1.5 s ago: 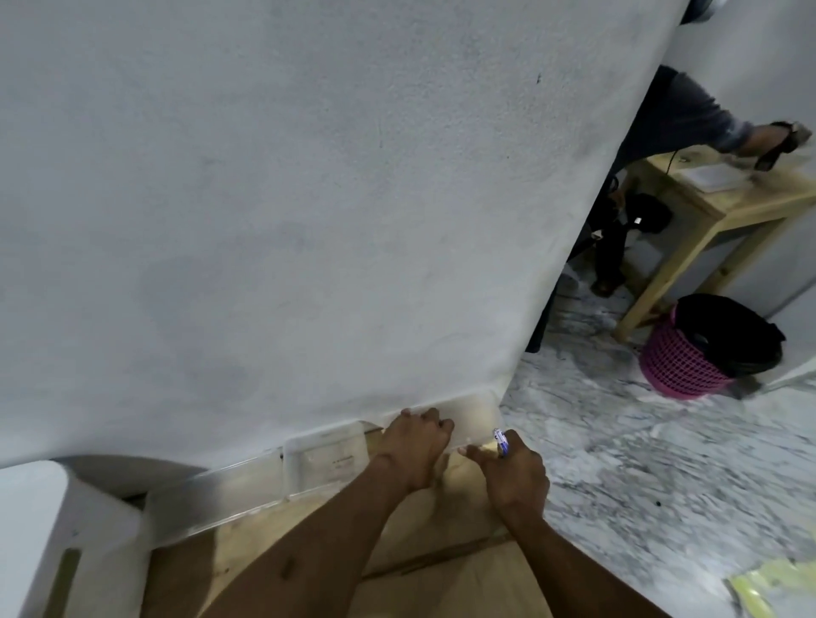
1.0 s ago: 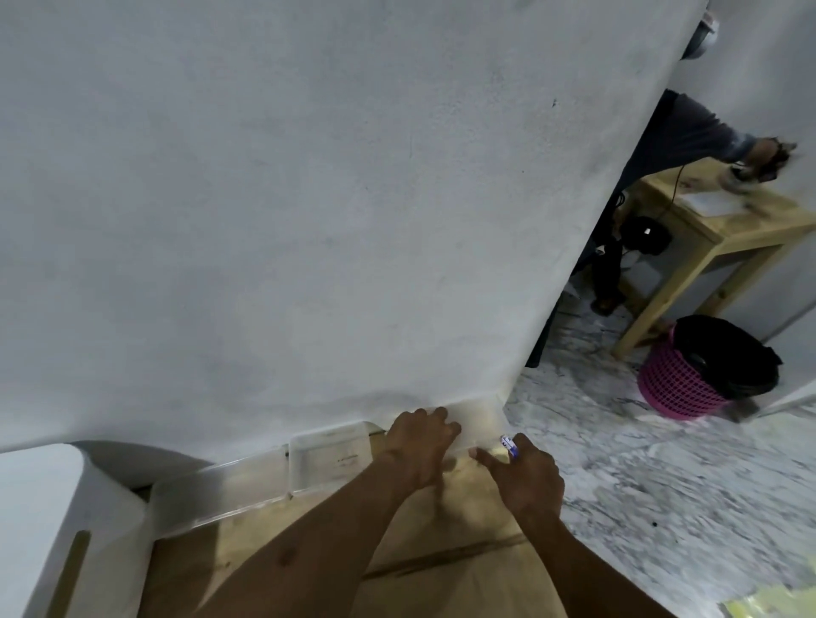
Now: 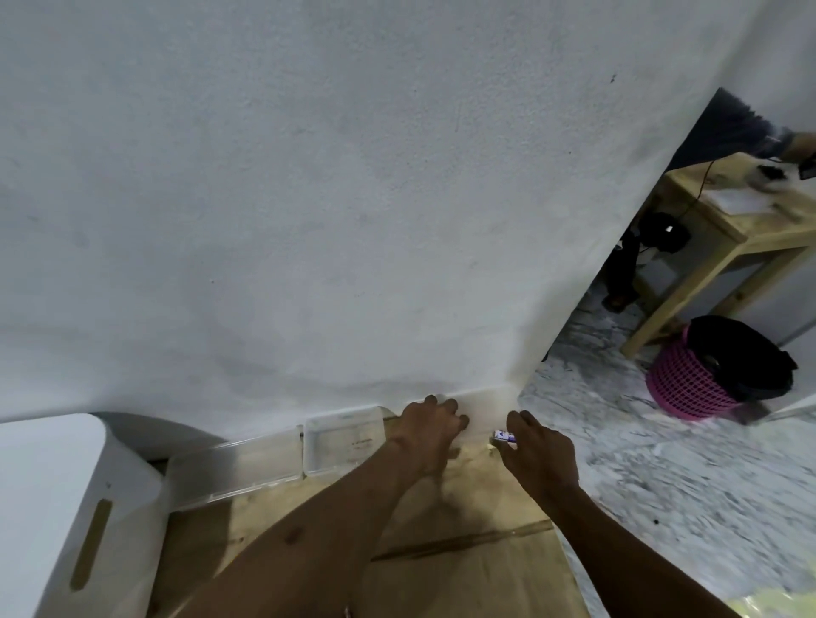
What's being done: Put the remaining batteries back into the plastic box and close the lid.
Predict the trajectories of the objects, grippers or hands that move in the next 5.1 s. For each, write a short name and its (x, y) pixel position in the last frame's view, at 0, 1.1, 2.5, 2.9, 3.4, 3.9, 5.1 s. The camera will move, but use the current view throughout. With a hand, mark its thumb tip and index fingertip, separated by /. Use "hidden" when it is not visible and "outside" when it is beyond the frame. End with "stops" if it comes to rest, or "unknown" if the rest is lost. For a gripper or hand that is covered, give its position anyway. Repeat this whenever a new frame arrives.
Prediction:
blue and white battery: (504, 437) (460, 427) hidden hidden hidden hidden hidden
clear plastic battery box: (469, 417) (450, 416) (470, 423) stops
long clear plastic box: (235, 468) (235, 468) (235, 468) (251, 467) (252, 464) (252, 470) (217, 485)
metal screwdriver: hidden (347, 601) (347, 601) (355, 599) (323, 553) (308, 492) (300, 481)
left hand: (444, 445)/(459, 415) (442, 396)/(454, 379) (380, 452)/(388, 431) (213, 509)/(232, 452) (200, 500)/(237, 440) (201, 504)/(241, 442) (194, 467)/(220, 431)
right hand: (500, 455)/(516, 444) (455, 433)/(448, 410) (440, 490)/(434, 478) (330, 610)/(329, 567) (291, 556)/(278, 514) (261, 505)/(257, 472) (262, 510)/(253, 481)

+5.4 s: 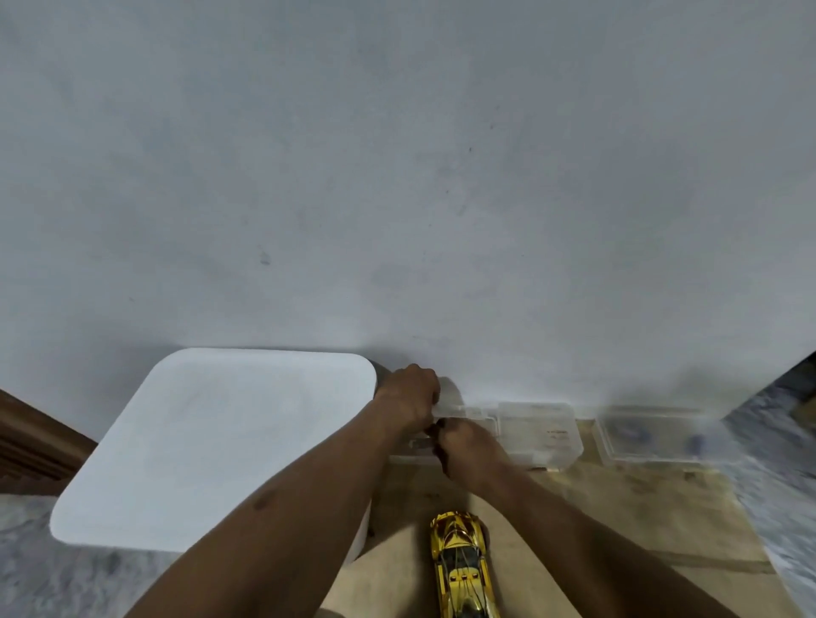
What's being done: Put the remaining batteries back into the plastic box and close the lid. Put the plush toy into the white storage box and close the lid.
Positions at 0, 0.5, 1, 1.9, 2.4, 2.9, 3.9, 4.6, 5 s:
long clear plastic box: (431, 433) (450, 437) (449, 433) hidden hidden hidden (444, 443) stops
white storage box lid: (223, 446) (223, 446) (223, 446) (282, 435) (264, 433) (341, 445) outside outside outside
left hand: (422, 419)/(433, 396) (418, 442)/(433, 412) (413, 455)/(436, 407) (161, 412)/(152, 384) (116, 413)/(124, 427) (176, 422)/(184, 425) outside outside outside
right hand: (445, 448)/(426, 428) (476, 463)/(464, 434) (479, 467)/(468, 442) (342, 420)/(384, 398) (342, 424)/(360, 426) (475, 408)/(495, 404) outside outside outside

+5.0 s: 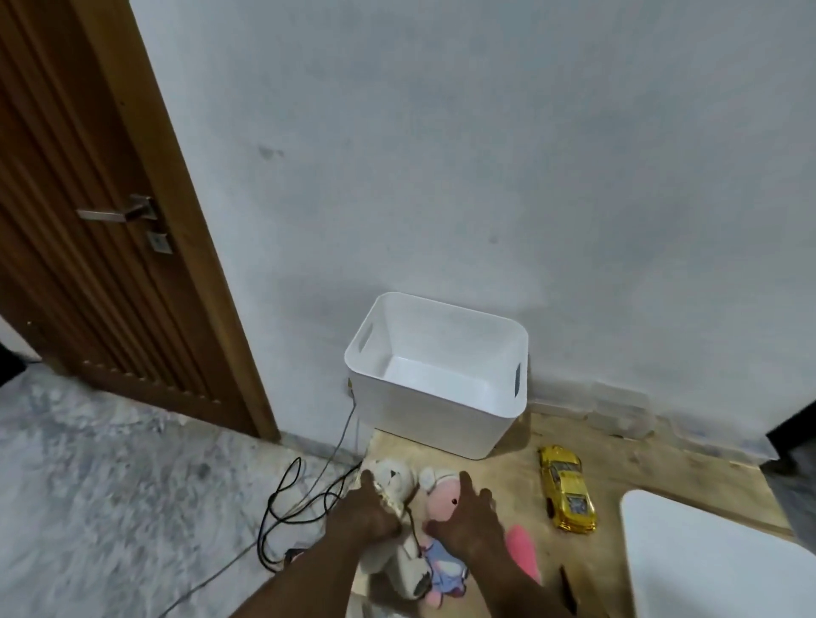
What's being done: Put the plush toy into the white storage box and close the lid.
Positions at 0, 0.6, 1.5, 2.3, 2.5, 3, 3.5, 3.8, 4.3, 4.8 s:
white teddy bear: (393, 522) (366, 411) (399, 362) (388, 364) stops
pink plush toy in blue dress: (444, 529) (428, 413) (442, 366) (446, 383) stops
pink dolphin plush: (522, 553) (522, 553) (522, 553) (522, 553) (517, 579) (529, 560) (457, 330) (407, 343) (408, 374) (410, 370)
wooden brush with black bristles: (576, 591) (576, 591) (576, 591) (576, 591) (587, 609) (584, 535) (521, 322) (458, 352) (421, 384) (425, 372)
left hand: (405, 519)/(366, 472) (372, 411)/(373, 394) (412, 339)/(403, 338) (498, 433)/(504, 443) (524, 520)/(518, 517) (568, 572)/(539, 523) (482, 331)/(465, 303) (420, 341)/(414, 318) (417, 341)/(401, 330) (531, 357)/(531, 351)
right hand: (420, 524)/(463, 472) (399, 416)/(446, 364) (438, 345)/(457, 328) (582, 449)/(581, 445) (574, 553)/(579, 536) (573, 548)/(591, 515) (506, 318)/(535, 295) (443, 343)/(467, 326) (425, 350)/(445, 347) (597, 344)/(595, 348)

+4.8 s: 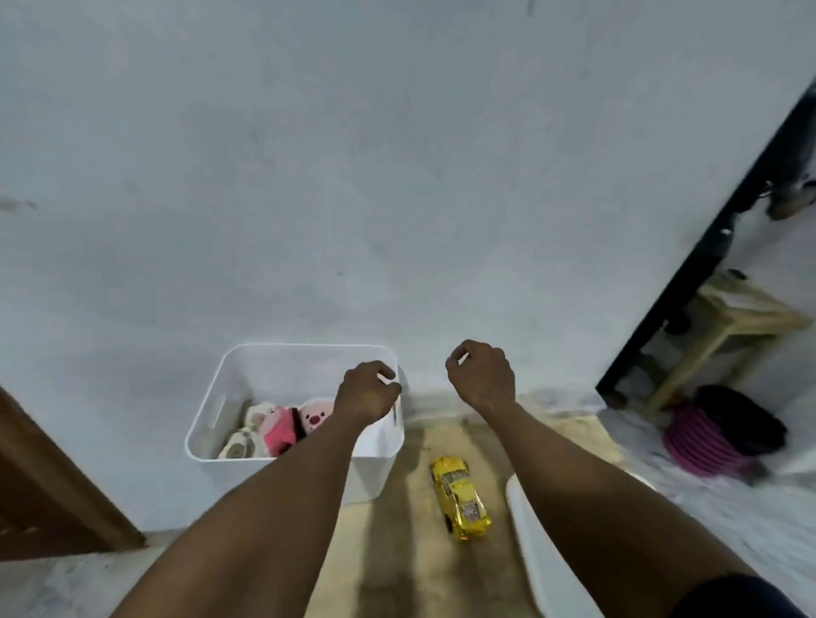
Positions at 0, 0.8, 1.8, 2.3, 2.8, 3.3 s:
white storage box lid: (555, 561) (613, 552) (481, 378) (297, 402) (308, 400) (314, 401)
left hand: (399, 388)/(398, 382) (555, 517)/(514, 518) (373, 345)/(369, 335) (199, 383)/(201, 374) (214, 382)/(215, 376) (244, 369)/(233, 350)
right hand: (454, 361)/(453, 365) (674, 525)/(678, 513) (551, 351)/(553, 364) (388, 357)/(399, 366) (392, 354)/(401, 362) (382, 359)/(390, 338)

